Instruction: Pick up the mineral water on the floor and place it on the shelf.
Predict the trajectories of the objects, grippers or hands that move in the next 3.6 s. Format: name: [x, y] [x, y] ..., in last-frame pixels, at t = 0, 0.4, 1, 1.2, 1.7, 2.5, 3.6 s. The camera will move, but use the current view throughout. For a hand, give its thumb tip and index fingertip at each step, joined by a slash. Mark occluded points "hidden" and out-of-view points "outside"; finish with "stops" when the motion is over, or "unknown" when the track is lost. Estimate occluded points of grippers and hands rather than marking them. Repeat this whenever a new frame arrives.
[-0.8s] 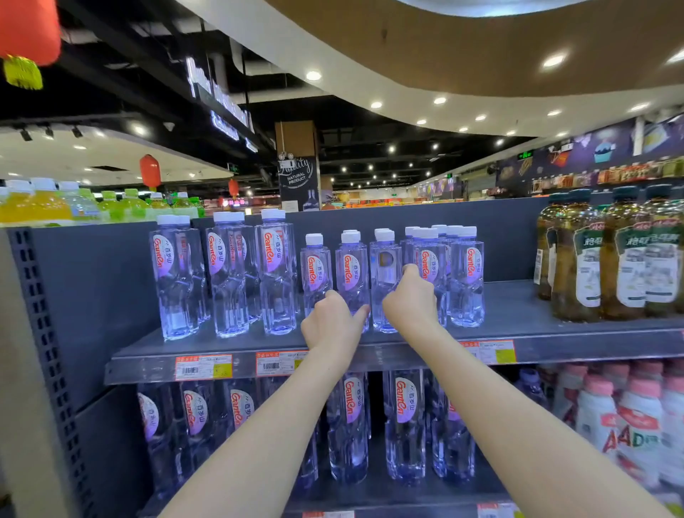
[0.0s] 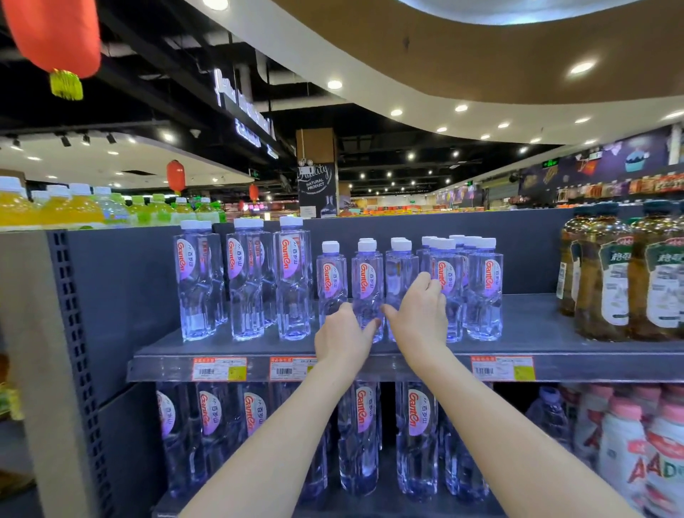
right hand: [386, 306]/[416, 287] [397, 298]/[420, 289] [394, 295]/[421, 279] [390, 290]/[422, 276] [385, 289]/[416, 275] [396, 292]/[415, 279] [399, 292]/[417, 271]

